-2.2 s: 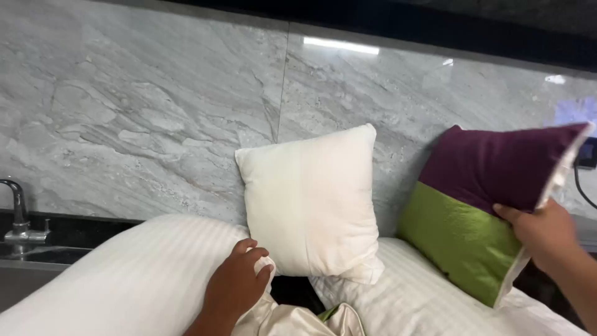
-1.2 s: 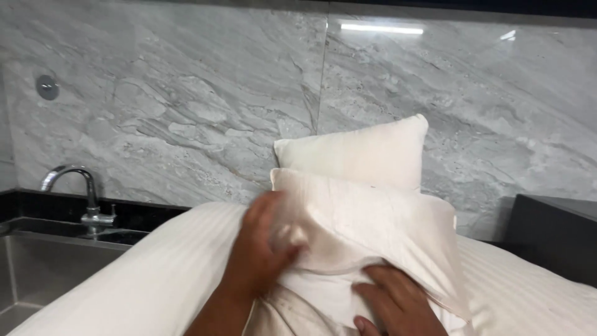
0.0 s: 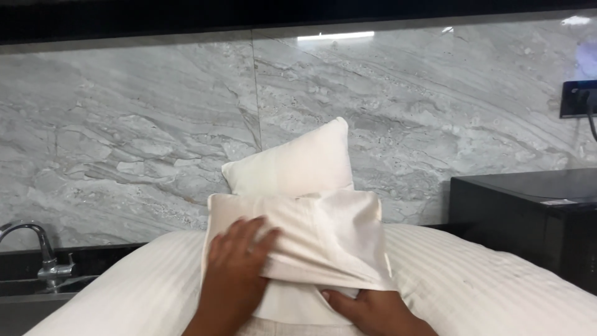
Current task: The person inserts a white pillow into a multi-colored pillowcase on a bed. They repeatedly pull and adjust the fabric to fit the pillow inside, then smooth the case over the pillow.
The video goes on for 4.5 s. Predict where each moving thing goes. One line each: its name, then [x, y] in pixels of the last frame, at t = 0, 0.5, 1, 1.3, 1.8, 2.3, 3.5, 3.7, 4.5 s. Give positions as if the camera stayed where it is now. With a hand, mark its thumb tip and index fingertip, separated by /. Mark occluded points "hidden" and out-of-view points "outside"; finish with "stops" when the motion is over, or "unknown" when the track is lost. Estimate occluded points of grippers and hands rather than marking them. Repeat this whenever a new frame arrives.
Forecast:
purple, green and cream satin pillowcase: [300, 245] [300, 225] [320, 225] [305, 224] [302, 234] [215, 314] outside outside [282, 330]
white pillow insert: [298, 301] [322, 281] [313, 279] [306, 281] [297, 283] [291, 287] [236, 325] [219, 313] [256, 263]
left hand: [265, 261]/[274, 231] [316, 229]/[308, 217] [281, 228]/[277, 217] [249, 254]/[266, 232] [245, 263]/[251, 237] [238, 271]/[254, 256] [248, 260]/[248, 252] [246, 264]/[247, 257] [234, 297]/[230, 294]
right hand: [327, 295]/[335, 248] [320, 313]/[334, 300] [351, 312]/[369, 304] [357, 274]/[372, 267] [390, 263]/[392, 284] [403, 252]/[397, 257] [233, 304]/[251, 247] [247, 276]/[263, 218] [353, 265]/[390, 232]

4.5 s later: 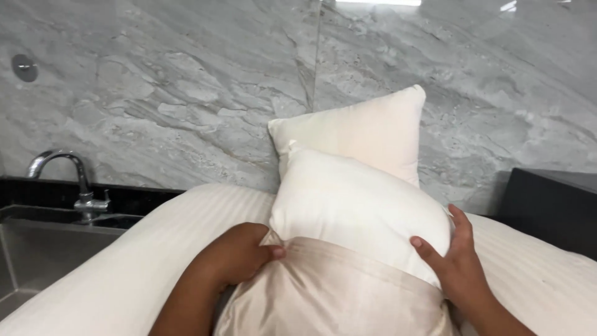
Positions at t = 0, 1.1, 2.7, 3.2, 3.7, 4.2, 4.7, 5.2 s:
purple, green and cream satin pillowcase: [336, 294] [323, 254] [274, 224] [283, 241] [283, 250] [322, 267] [345, 263] [351, 271]
white pillow insert: [359, 219] hidden hidden [567, 178] [546, 191] stops
left hand: [287, 254]/[278, 251] [390, 198]/[356, 165] [224, 217]/[234, 205] [242, 216]/[237, 219] [237, 219]/[240, 220] [238, 236]/[233, 206] [342, 236]/[352, 232] [361, 265]/[364, 245]
right hand: [412, 238]/[452, 210] [427, 239]/[489, 187] unknown

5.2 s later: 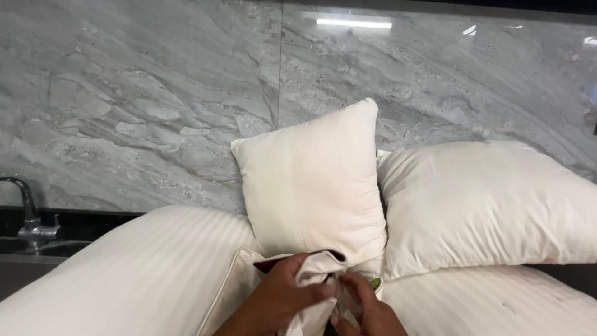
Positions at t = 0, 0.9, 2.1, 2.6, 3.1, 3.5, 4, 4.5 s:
purple, green and cream satin pillowcase: [319, 289] [321, 302] [314, 291] [327, 296] [317, 305] [316, 293] stops
left hand: [324, 284]/[330, 263] [291, 289]/[303, 268] [301, 269]/[307, 271] unknown
right hand: [334, 317]/[343, 274] [348, 298]/[344, 288] outside/[316, 333] [328, 304]/[322, 312] [335, 290]/[323, 311] [329, 291]/[323, 316] [334, 287]/[333, 307] [363, 273]/[353, 284]

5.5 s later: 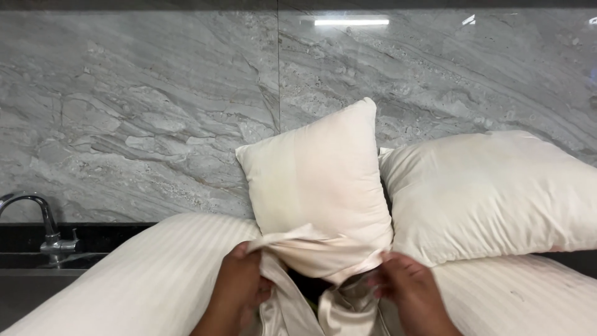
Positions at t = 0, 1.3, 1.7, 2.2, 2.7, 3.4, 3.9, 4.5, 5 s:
purple, green and cream satin pillowcase: [315, 280] [313, 302] [326, 294] [325, 298] [326, 297] [326, 292] [334, 289] [331, 296] [334, 294]
left hand: [258, 249]/[268, 249] [256, 240]/[272, 241] [290, 249]/[303, 252] [291, 279]/[300, 249] [316, 271]/[309, 244] [283, 259]/[287, 251] [307, 288]/[307, 262] [308, 273]/[321, 251] [323, 269]/[314, 250]
right hand: [387, 255]/[375, 265] [334, 295]/[321, 277] [366, 260]/[370, 231] [385, 250]/[353, 260] [321, 311]/[321, 306] [324, 311]/[332, 312] [342, 284]/[334, 284] [342, 282]/[335, 294] [349, 277]/[335, 289]

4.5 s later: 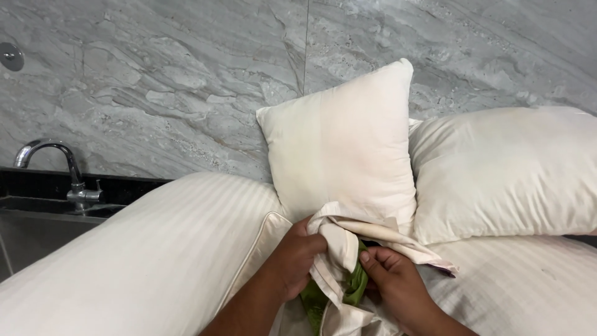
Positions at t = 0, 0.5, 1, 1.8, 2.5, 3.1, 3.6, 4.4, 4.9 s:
purple, green and cream satin pillowcase: [353, 266] [355, 265] [358, 255] [360, 259] [360, 260] [355, 258] [360, 253] [361, 240] [348, 249]
left hand: [332, 242]/[345, 222] [348, 239]/[338, 220] [350, 247]/[339, 230] [339, 248]/[343, 215] [364, 268]/[336, 204] [347, 241]/[322, 196] [325, 243]/[318, 227] [334, 246]/[345, 229] [301, 223]/[322, 218]
right hand: [363, 254]/[355, 265] [370, 250]/[354, 260] [347, 281]/[356, 278] [376, 251]/[370, 260] [358, 266]/[352, 249] [361, 258]/[360, 277] [404, 230]/[386, 233] [421, 223]/[412, 210] [398, 247]/[426, 203]

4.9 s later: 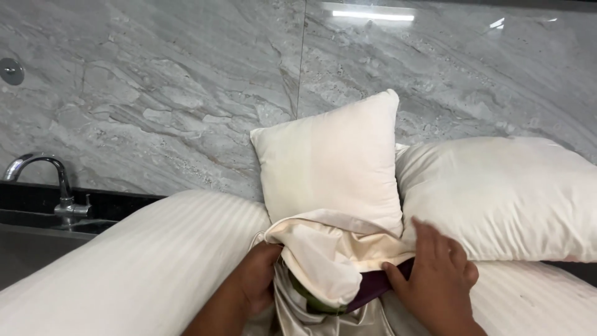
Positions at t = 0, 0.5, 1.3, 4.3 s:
purple, green and cream satin pillowcase: [338, 271] [363, 282] [295, 265] [291, 266]
left hand: [293, 244]/[312, 239] [315, 270]/[333, 227] [191, 203]/[212, 203] [289, 220]/[282, 223]
right hand: [387, 269]/[414, 227] [421, 239]/[403, 243] [438, 235]/[436, 239] unknown

